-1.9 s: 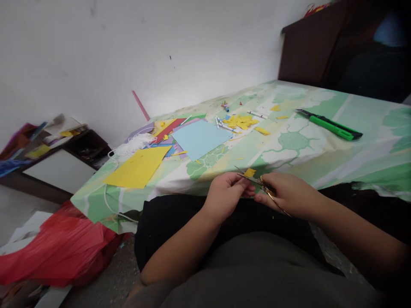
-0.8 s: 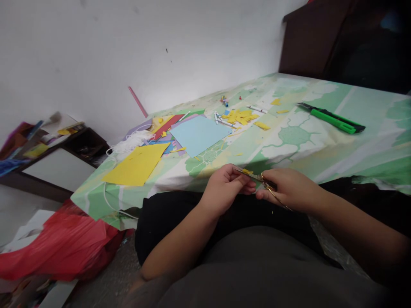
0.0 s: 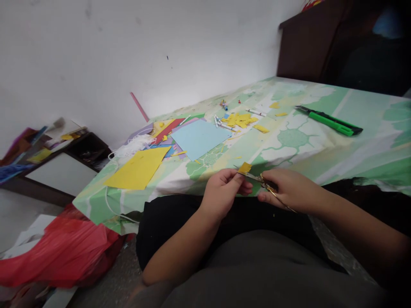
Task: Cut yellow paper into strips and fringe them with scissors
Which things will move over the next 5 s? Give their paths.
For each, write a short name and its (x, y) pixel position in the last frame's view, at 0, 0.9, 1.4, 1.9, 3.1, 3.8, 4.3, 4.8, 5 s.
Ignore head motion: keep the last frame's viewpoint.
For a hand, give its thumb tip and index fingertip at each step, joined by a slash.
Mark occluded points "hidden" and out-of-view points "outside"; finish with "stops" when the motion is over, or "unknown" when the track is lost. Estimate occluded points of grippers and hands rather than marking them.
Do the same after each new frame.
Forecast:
gold-handled scissors: (260, 180) (259, 180) (260, 180) (259, 181) (259, 181) (259, 183) (258, 184) (246, 184) (248, 189)
small fringed yellow paper strip: (245, 169) (248, 171) (246, 169) (248, 171) (248, 168) (250, 171) (249, 169) (232, 169) (236, 173)
left hand: (246, 174)/(248, 180) (249, 176)/(250, 182) (246, 174)/(249, 180) (248, 175)/(249, 181) (248, 177)/(250, 183) (248, 177)/(249, 185) (247, 176)/(248, 182) (232, 176)/(234, 187) (233, 179)/(235, 189)
right hand: (255, 195)/(268, 192) (253, 195)/(267, 192) (254, 197)/(268, 192) (253, 196)/(267, 193) (252, 195)/(265, 193) (252, 197)/(266, 195) (249, 194)/(260, 196) (240, 200)/(251, 200) (240, 203)/(249, 201)

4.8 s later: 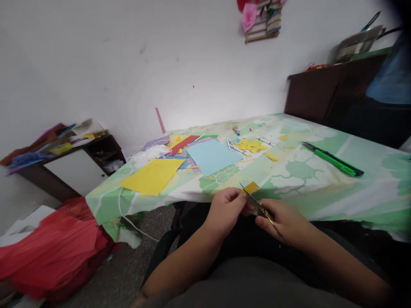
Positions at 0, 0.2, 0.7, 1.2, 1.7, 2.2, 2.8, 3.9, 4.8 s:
gold-handled scissors: (259, 204) (261, 210) (258, 218) (251, 220) (251, 225) stops
small fringed yellow paper strip: (251, 188) (254, 192) (249, 203) (241, 203) (241, 204) (245, 204) (247, 206) (244, 203) (249, 207)
left hand: (250, 194)/(251, 204) (250, 198)/(251, 207) (246, 207)/(247, 220) (238, 212)/(241, 218) (238, 213)/(239, 223) (240, 214)/(241, 225) (241, 214)/(242, 223) (237, 211)/(236, 223) (242, 215)/(239, 225)
right hand: (253, 219)/(262, 221) (252, 222)/(260, 222) (250, 233)/(257, 232) (243, 234)/(250, 238) (244, 240)/(256, 245) (244, 239)/(257, 241) (244, 237)/(258, 242) (241, 238)/(251, 239) (244, 240)/(254, 241)

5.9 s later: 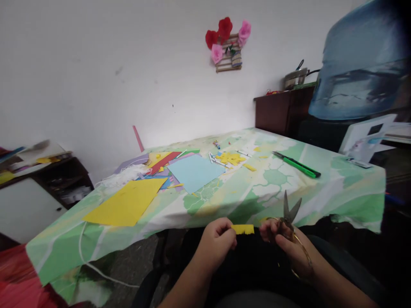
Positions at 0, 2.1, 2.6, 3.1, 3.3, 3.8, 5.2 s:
gold-handled scissors: (289, 226) hidden (258, 175) (246, 223) (264, 211) (283, 248) (271, 177)
large yellow paper sheet: hidden (158, 136) (173, 172) (216, 243) (223, 225) (224, 215) (251, 207)
left hand: (231, 235)/(233, 241) (160, 158)/(158, 155) (169, 176)/(177, 172) (189, 230)/(200, 227) (196, 223)/(201, 221) (199, 222)/(200, 219) (260, 217)/(248, 194)

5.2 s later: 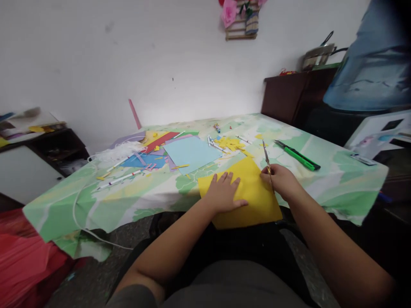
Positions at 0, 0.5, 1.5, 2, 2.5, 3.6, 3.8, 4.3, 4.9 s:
gold-handled scissors: (268, 166) (285, 189) (277, 203) (288, 171) (293, 177) (267, 239) (263, 237) (254, 213) (244, 212)
large yellow paper sheet: (243, 193) (237, 194) (233, 198) (243, 204) (230, 187) (230, 186) (230, 186) (232, 184) (224, 180)
left hand: (250, 203)/(241, 180) (243, 199)/(243, 180) (203, 206)/(196, 207) (216, 215)/(224, 214) (195, 177)/(195, 176) (239, 224)/(239, 230) (239, 211)/(239, 214) (234, 198)/(235, 205) (225, 196)/(225, 198)
right hand: (262, 176)/(262, 176) (273, 192)/(276, 199) (261, 207)/(270, 213) (268, 181)/(273, 187) (275, 179)/(275, 184) (255, 243)/(261, 257) (253, 240)/(258, 253) (243, 216)/(245, 229) (236, 211)/(240, 226)

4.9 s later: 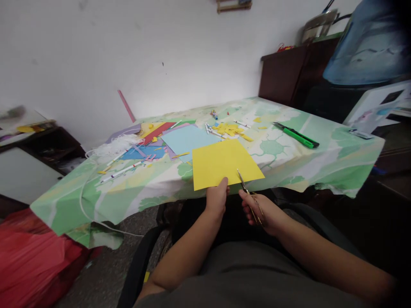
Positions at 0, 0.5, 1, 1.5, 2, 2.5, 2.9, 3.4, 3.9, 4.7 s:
gold-handled scissors: (247, 191) (245, 191) (244, 189) (241, 183) (238, 182) (237, 184) (237, 183) (238, 181) (238, 187) (237, 186)
large yellow paper sheet: (225, 163) (224, 164) (222, 163) (220, 165) (221, 167) (217, 168) (215, 169) (214, 168) (221, 170) hidden
left hand: (228, 178)/(227, 181) (226, 178)/(226, 180) (225, 179)/(225, 184) (224, 180)/(224, 180) (224, 182)/(224, 173) (222, 183)/(218, 170) (222, 182)/(220, 168) (223, 181)/(221, 168) (223, 186)/(222, 180) unknown
right hand: (239, 190)/(243, 205) (238, 192)/(242, 207) (241, 186)/(239, 206) (237, 179)/(234, 200) (233, 182)/(234, 199) (238, 171)/(231, 200) (237, 171)/(232, 200) (236, 171)/(234, 199) (234, 185)/(237, 206) (236, 182)/(236, 205)

